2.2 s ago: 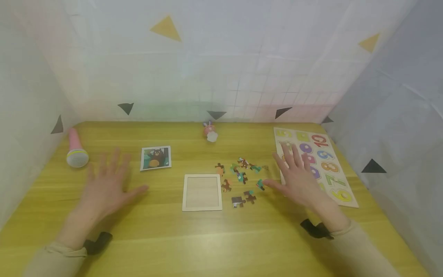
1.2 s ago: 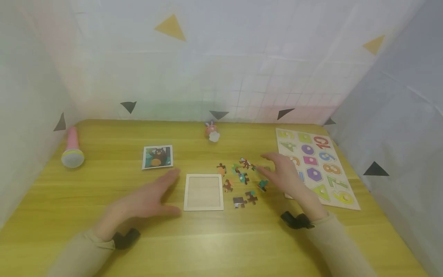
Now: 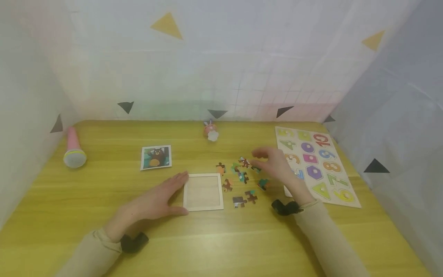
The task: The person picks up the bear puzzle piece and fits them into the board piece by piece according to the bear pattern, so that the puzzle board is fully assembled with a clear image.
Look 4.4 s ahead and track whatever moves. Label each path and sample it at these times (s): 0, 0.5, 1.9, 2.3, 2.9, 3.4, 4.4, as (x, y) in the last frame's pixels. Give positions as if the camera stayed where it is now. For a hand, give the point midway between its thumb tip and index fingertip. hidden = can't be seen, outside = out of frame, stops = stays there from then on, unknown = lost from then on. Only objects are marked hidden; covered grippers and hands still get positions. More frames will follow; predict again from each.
right hand: (256, 157) (255, 160) (265, 164) (269, 176) (269, 186) stops

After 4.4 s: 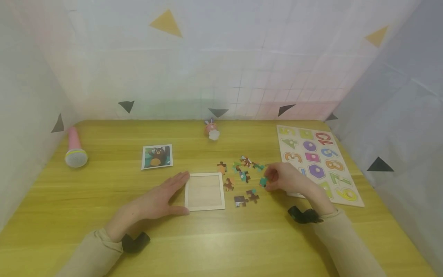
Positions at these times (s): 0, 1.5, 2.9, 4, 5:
teal corner puzzle piece: (264, 182) (261, 180) (237, 171) (204, 181) (195, 194)
right hand: (270, 183) (269, 180) (245, 169) (212, 180) (201, 193)

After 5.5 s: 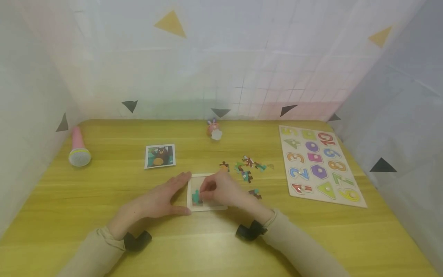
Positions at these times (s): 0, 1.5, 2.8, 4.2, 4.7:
right hand: (204, 197) (203, 203) (256, 165) (233, 168) (232, 170)

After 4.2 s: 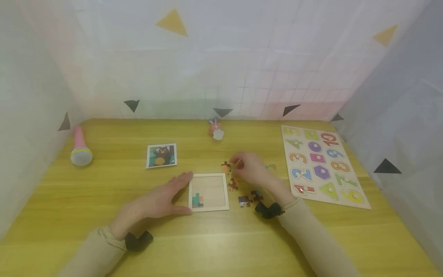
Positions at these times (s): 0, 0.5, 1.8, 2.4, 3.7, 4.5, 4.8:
orange and brown puzzle piece: (226, 168) (228, 169) (231, 171) (233, 171) (234, 172) (225, 176) (222, 177)

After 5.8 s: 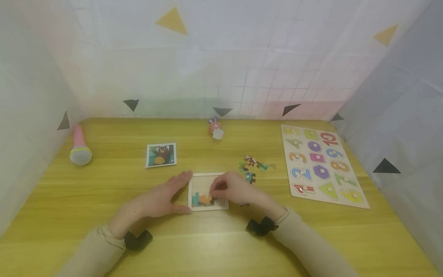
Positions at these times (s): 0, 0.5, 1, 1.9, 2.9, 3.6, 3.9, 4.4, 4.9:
right hand: (215, 195) (215, 197) (207, 204) (207, 204) (213, 200) (226, 191) (241, 183) (260, 179) (260, 176)

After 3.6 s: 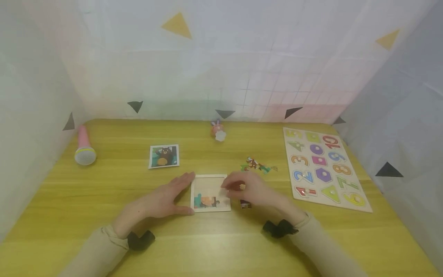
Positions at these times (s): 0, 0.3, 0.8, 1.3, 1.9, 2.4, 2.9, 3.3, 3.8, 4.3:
right hand: (228, 192) (243, 185) (262, 181) (262, 178) (255, 181) (254, 184) stops

